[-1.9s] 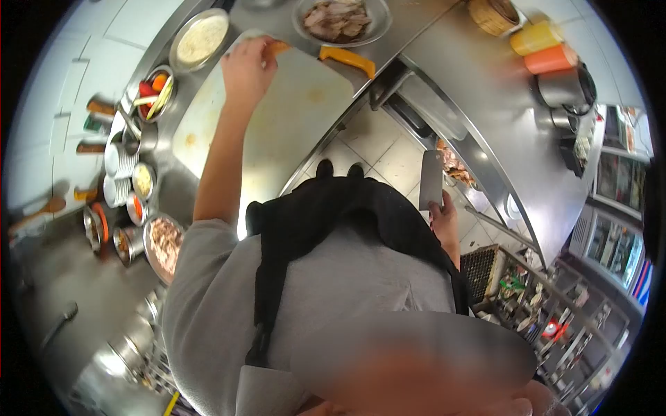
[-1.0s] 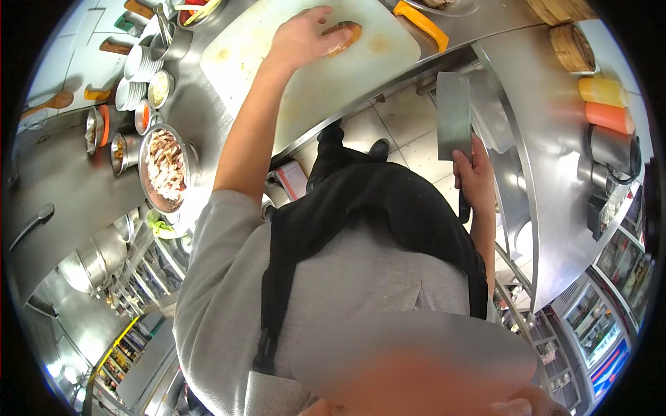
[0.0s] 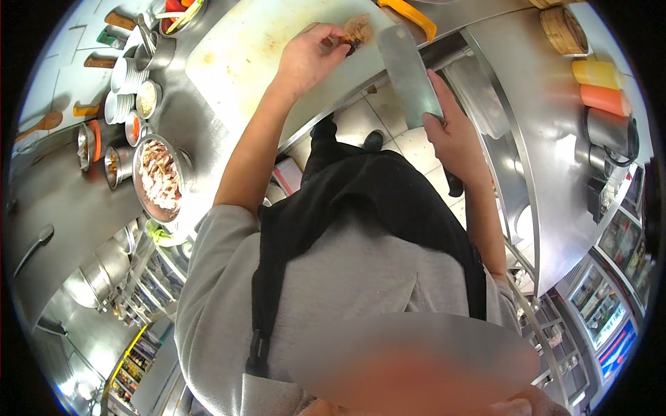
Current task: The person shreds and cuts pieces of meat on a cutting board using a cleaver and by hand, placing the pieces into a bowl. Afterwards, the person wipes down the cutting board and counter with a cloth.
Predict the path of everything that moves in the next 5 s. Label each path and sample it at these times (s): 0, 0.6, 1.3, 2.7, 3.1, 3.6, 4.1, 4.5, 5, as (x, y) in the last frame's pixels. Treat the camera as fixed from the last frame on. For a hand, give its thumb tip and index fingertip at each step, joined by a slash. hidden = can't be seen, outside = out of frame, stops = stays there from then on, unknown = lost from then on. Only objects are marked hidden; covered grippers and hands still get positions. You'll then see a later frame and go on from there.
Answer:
steel cleaver with black handle: (415, 92) (401, 82) (405, 67) (388, 76) (386, 74) (390, 61) (390, 61) (388, 61) (413, 66)
pointed bone with dark end: hidden hidden hidden hidden hidden hidden hidden (336, 10) (291, 12)
left hand: (345, 48)/(341, 34) (349, 49)/(342, 37) (346, 47)/(341, 35) (348, 50)/(340, 30) (338, 41)/(333, 28) (329, 36)/(331, 23) (339, 40)/(338, 28) (327, 9)/(325, 6) (291, 20)/outside
right hand: (428, 117)/(432, 76) (414, 105)/(416, 67) (428, 81)/(420, 48) (407, 101)/(401, 58) (410, 98)/(398, 55) (411, 90)/(406, 45) (411, 90)/(407, 45) (409, 91)/(406, 44) (424, 93)/(431, 48)

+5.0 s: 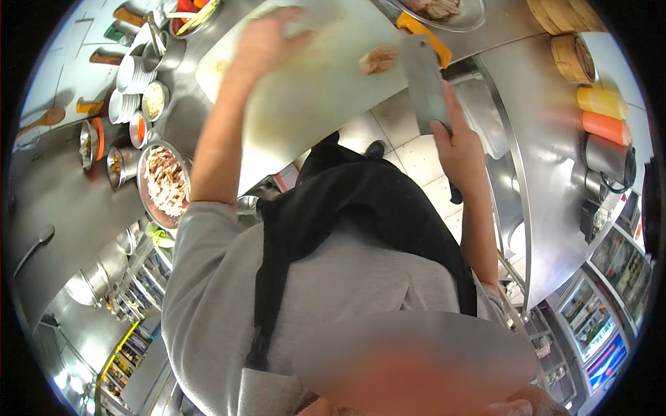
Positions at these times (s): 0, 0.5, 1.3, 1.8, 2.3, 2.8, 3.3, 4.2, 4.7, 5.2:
steel cleaver with black handle: (429, 98) (453, 128) (432, 114) (422, 114) (414, 107) (410, 106) (406, 101) (416, 87) (423, 120) (418, 112)
browned piece of meat: (378, 60) (378, 60) (380, 59) (382, 64) (381, 62) (380, 63) (384, 70) (342, 41) stops
pointed bone with dark end: (309, 27) (266, 28) stops
left hand: (311, 37)/(301, 12) (304, 73)/(294, 69) (382, 65)/(376, 46) (379, 67)/(379, 57) (379, 67)/(378, 55) (377, 68)/(375, 55) (380, 75)/(379, 63) (342, 49)/(336, 33) (390, 78)/(390, 67) (390, 78)/(391, 69)
right hand: (436, 125)/(449, 82) (457, 153)/(474, 117) (436, 132)/(449, 96) (428, 131)/(438, 93) (419, 123)/(432, 85) (417, 122)/(427, 87) (408, 117)/(417, 83) (420, 103)/(433, 65) (426, 140)/(438, 104) (419, 127)/(434, 92)

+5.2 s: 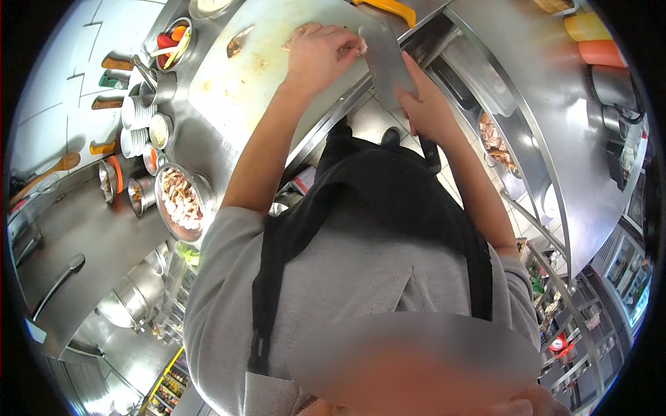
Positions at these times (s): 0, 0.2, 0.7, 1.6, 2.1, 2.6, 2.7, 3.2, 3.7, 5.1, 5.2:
steel cleaver with black handle: (392, 76) (379, 67) (376, 67) (392, 51) (304, 70) (307, 69) (307, 70) (310, 65) (317, 182) hidden hidden
pointed bone with dark end: (238, 43) (238, 43) (238, 43) (238, 43) (240, 39) (241, 35) (230, 38) (300, 233) (411, 279) (290, 324) (283, 322)
pink slice of meat: (355, 47) (353, 42) (351, 44) (318, 71) (256, 111) stops
left hand: (355, 52)/(354, 43) (352, 49)/(351, 42) (345, 49)/(345, 40) (310, 76)/(311, 65) (254, 130)/(232, 122) (244, 47)/(233, 45) (234, 51)/(226, 54) (310, 240)/(310, 244) (414, 277)/(416, 282) (292, 329)/(297, 326) (284, 327)/(290, 324)
right hand: (396, 90)/(403, 53) (385, 80)/(392, 44) (383, 86)/(387, 52) (402, 66)/(403, 27) (339, 69)/(301, 53) (337, 70)/(305, 50) (335, 72)/(305, 50) (333, 68)/(309, 46) (339, 170)/(308, 168) (283, 273)/(278, 268) (283, 274)/(278, 268)

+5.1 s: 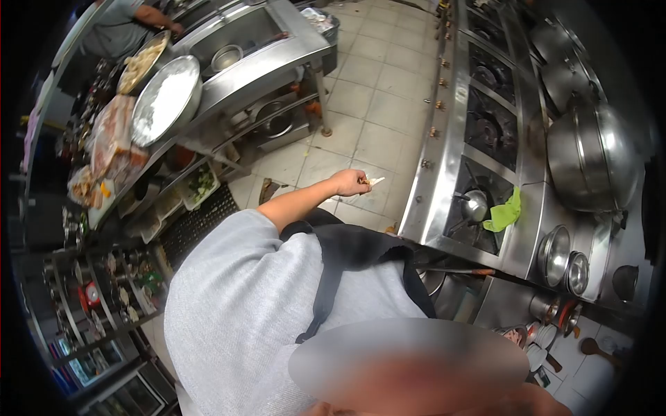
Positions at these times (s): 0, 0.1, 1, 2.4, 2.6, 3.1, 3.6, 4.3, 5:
pointed bone with dark end: (371, 182) (382, 170) hidden hidden hidden hidden hidden hidden hidden
left hand: (370, 190)/(361, 186) (380, 179)/(371, 176) (388, 119)/(386, 120) (428, 399)/(433, 398) (439, 415)/(450, 410) (438, 408)/(448, 407) stops
right hand: (409, 275)/(415, 267) (409, 274)/(416, 267) (375, 257)/(379, 259) (346, 415)/(343, 412) outside outside outside outside outside

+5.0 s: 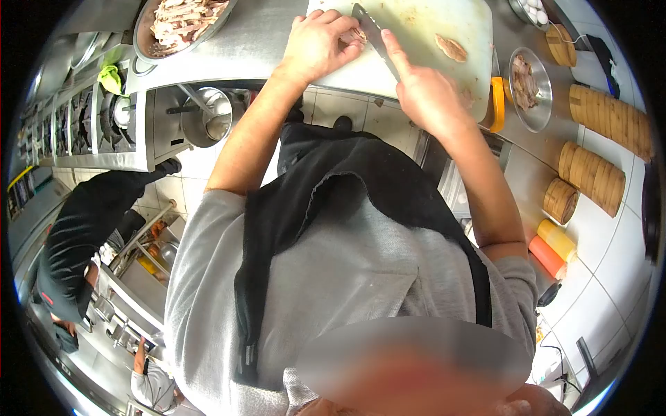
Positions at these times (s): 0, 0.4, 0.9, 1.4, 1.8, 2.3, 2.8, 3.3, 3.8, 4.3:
steel cleaver with black handle: (380, 49) (401, 49) (384, 52) (383, 55) (390, 50) (385, 61) (379, 63) (380, 62) (368, 42) (367, 57)
left hand: (357, 44)/(355, 26) (353, 44)/(350, 28) (355, 46)/(350, 33) (355, 45)/(348, 33) (351, 47)/(344, 38) (349, 49)/(345, 40) (348, 48)/(345, 36) stops
right hand: (406, 85)/(388, 35) (420, 80)/(417, 31) (407, 83)/(393, 33) (413, 93)/(393, 43) (412, 84)/(398, 36) (416, 97)/(396, 48) (404, 100)/(389, 50) (405, 100)/(390, 50) (390, 74)/(375, 25) (392, 91)/(377, 44)

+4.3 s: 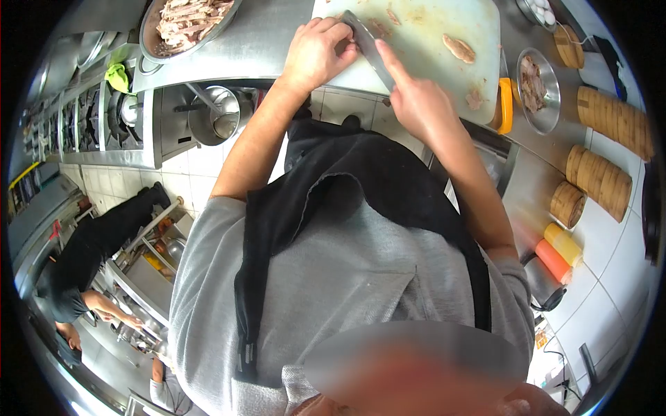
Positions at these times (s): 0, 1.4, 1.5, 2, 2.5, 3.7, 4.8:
steel cleaver with black handle: (374, 57) (436, 67) (435, 66) (435, 68) (433, 66) (524, 139) (431, 85)
pink slice of meat: (353, 44) (357, 11) (357, 14) outside hidden hidden hidden
small thin pink slice of meat: (475, 98) (475, 98) (475, 98) hidden hidden (475, 97) (387, 49)
left hand: (350, 46)/(347, 37) (353, 22)/outside (356, 20)/(376, 0) (370, 8)/outside outside (469, 96)/(473, 92) (378, 56)/(375, 44)
right hand: (399, 91)/(384, 43) (438, 86)/(451, 53) (436, 85)/(450, 52) (435, 85)/(449, 49) (436, 85)/(450, 50) (517, 155)/(539, 140) (443, 122)/(447, 76)

